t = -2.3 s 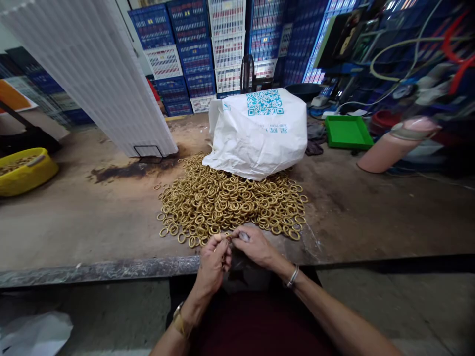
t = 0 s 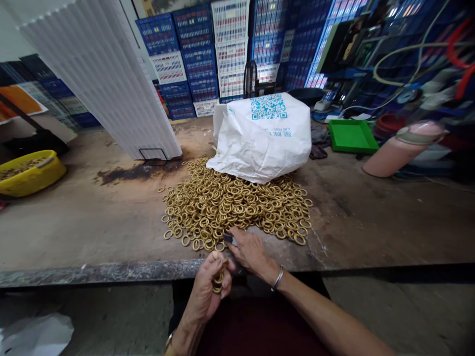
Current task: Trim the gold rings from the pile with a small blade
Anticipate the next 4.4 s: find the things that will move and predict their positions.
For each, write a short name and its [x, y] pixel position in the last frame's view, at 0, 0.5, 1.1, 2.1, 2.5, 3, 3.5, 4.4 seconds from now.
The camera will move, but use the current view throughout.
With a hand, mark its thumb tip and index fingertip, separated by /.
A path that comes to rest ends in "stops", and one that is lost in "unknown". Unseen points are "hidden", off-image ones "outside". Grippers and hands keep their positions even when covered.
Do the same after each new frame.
small trimming blade: [230, 239] [232, 235] [253, 232] [245, 252] [245, 251] [246, 241] [239, 264] [233, 242]
bunch of gold rings: [218, 281] [216, 269] hidden [233, 269] [231, 282] [229, 301] hidden hidden
gold ring: hidden hidden [240, 245] [237, 246] [236, 247] [240, 270] [229, 262] hidden
left hand: [222, 258]/[223, 262] [220, 251]/[220, 254] [240, 251]/[243, 248] [236, 246]/[236, 252] [236, 246]/[236, 254] [238, 273]/[237, 281] [229, 265]/[230, 271] [247, 285]/[249, 280]
right hand: [231, 243]/[231, 237] [238, 241]/[235, 237] [242, 239]/[241, 239] [245, 254]/[242, 258] [249, 255]/[244, 257] [250, 245]/[246, 243] [242, 268]/[238, 271] [233, 246]/[234, 240]

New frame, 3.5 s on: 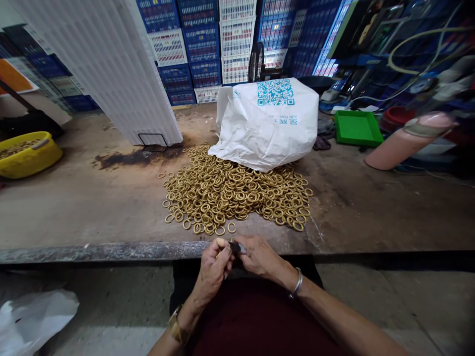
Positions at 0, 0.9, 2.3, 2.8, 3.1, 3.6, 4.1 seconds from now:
small trimming blade: [238, 247] [233, 227] [252, 236] [247, 238] [249, 231] [302, 225] [273, 221]
left hand: [230, 246]/[230, 253] [245, 266]/[247, 261] [239, 232]/[240, 240] [243, 233]/[241, 242] [243, 240]/[242, 250] [241, 235]/[244, 232] [246, 232]/[245, 231]
right hand: [242, 250]/[237, 253] [233, 231]/[234, 226] [247, 237]/[247, 242] [249, 242]/[246, 246] [251, 237]/[246, 236] [298, 226]/[302, 222] [262, 225]/[263, 223]

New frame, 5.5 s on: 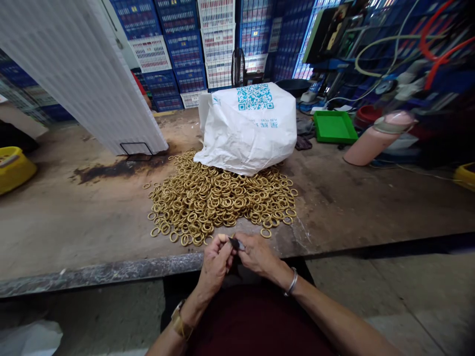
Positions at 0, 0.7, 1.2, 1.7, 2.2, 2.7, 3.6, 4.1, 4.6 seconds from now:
small trimming blade: [237, 244] [230, 212] [236, 211] [245, 223] [242, 231] [239, 232] [233, 247] [234, 237] [239, 207]
bunch of gold rings: hidden [219, 262] [215, 253] hidden hidden hidden hidden [221, 288] [216, 263]
gold ring: hidden hidden hidden [233, 238] [232, 243] [229, 246] [223, 245] [229, 253] hidden
left hand: [232, 240]/[232, 247] [223, 242]/[224, 250] [217, 234]/[218, 242] [230, 246]/[234, 237] [231, 247]/[233, 245] [227, 245]/[229, 254] [223, 243]/[223, 254] [225, 253]/[224, 264] [217, 246]/[221, 243]
right hand: [239, 248]/[236, 251] [232, 215]/[227, 204] [230, 211]/[229, 214] [233, 232]/[235, 238] [231, 235]/[233, 242] [227, 237]/[231, 244] [234, 249]/[232, 254] [238, 245]/[234, 244] [240, 211]/[239, 202]

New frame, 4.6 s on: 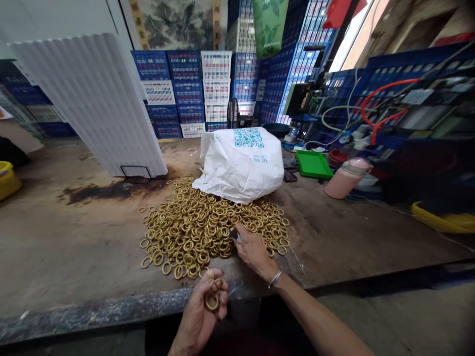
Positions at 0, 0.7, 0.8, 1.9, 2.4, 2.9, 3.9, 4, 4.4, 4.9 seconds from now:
small trimming blade: [235, 235] [240, 251] [238, 256] [235, 275] [230, 279] [239, 256] [237, 266] [237, 260] [237, 263] [240, 260]
bunch of gold rings: [213, 298] [212, 282] [211, 280] hidden hidden [215, 298] [214, 299] [215, 300] stops
gold ring: hidden [228, 256] [224, 268] [224, 273] [222, 277] hidden hidden hidden hidden hidden
left hand: [215, 277]/[218, 275] [220, 270]/[219, 259] [224, 274]/[223, 261] [220, 272]/[222, 283] [223, 275]/[222, 287] [219, 274]/[220, 280] [220, 270]/[219, 275] [219, 270]/[220, 276] [222, 273]/[224, 280] [222, 275]/[224, 279]
right hand: [237, 239]/[235, 229] [231, 257]/[232, 260] [229, 268]/[231, 267] [232, 277]/[230, 283] [233, 281]/[228, 283] [245, 258]/[244, 255] [226, 267]/[228, 270] [225, 265]/[228, 271] [225, 270]/[228, 273] [230, 267]/[230, 273]

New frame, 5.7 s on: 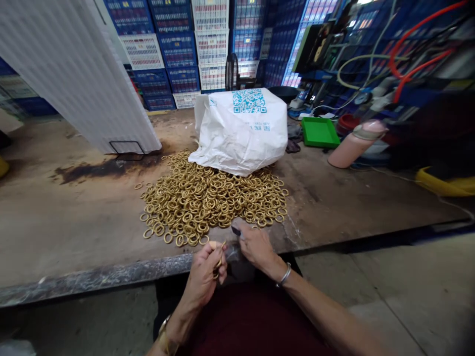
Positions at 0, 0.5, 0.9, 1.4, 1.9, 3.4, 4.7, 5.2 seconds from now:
small trimming blade: [237, 231] [259, 231] [244, 226] [245, 225] [251, 223] [231, 244] [253, 218] [246, 224]
bunch of gold rings: [217, 269] [217, 260] [217, 261] hidden hidden hidden [224, 257] [225, 258]
gold ring: hidden hidden hidden [238, 228] [236, 238] [224, 241] hidden hidden
gold ring: hidden hidden hidden hidden hidden hidden [240, 230] [229, 230]
left hand: [222, 246]/[223, 250] [222, 244]/[222, 246] [222, 241]/[223, 248] [225, 236]/[226, 235] [236, 242]/[242, 237] [224, 241]/[225, 249] [227, 237]/[227, 234] [228, 233]/[229, 237]
right hand: [244, 239]/[239, 235] [255, 233]/[258, 229] [248, 231]/[245, 226] [242, 228]/[239, 227] [240, 235]/[239, 233] [238, 245]/[233, 245] [241, 220]/[243, 225] [234, 227]/[233, 227]

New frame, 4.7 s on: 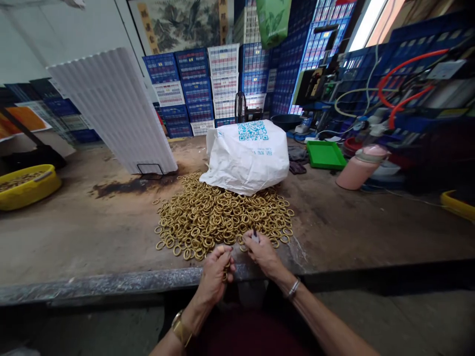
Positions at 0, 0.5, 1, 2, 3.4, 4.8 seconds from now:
small trimming blade: [255, 235] [249, 241] [246, 243] [242, 246] [247, 241] [241, 250]
bunch of gold rings: [226, 271] [228, 272] [229, 274] [229, 283] hidden hidden
gold ring: [243, 246] [233, 246] [235, 251] [235, 256] hidden hidden
left hand: [230, 251]/[230, 249] [231, 248]/[232, 252] [235, 251]/[236, 258] [233, 257]/[235, 265] [235, 258]/[238, 255] [233, 258]/[232, 264]
right hand: [244, 237]/[247, 242] [237, 242]/[237, 243] [237, 245]/[238, 252] [249, 253]/[244, 250] [236, 248]/[238, 249] [246, 257]/[241, 253]

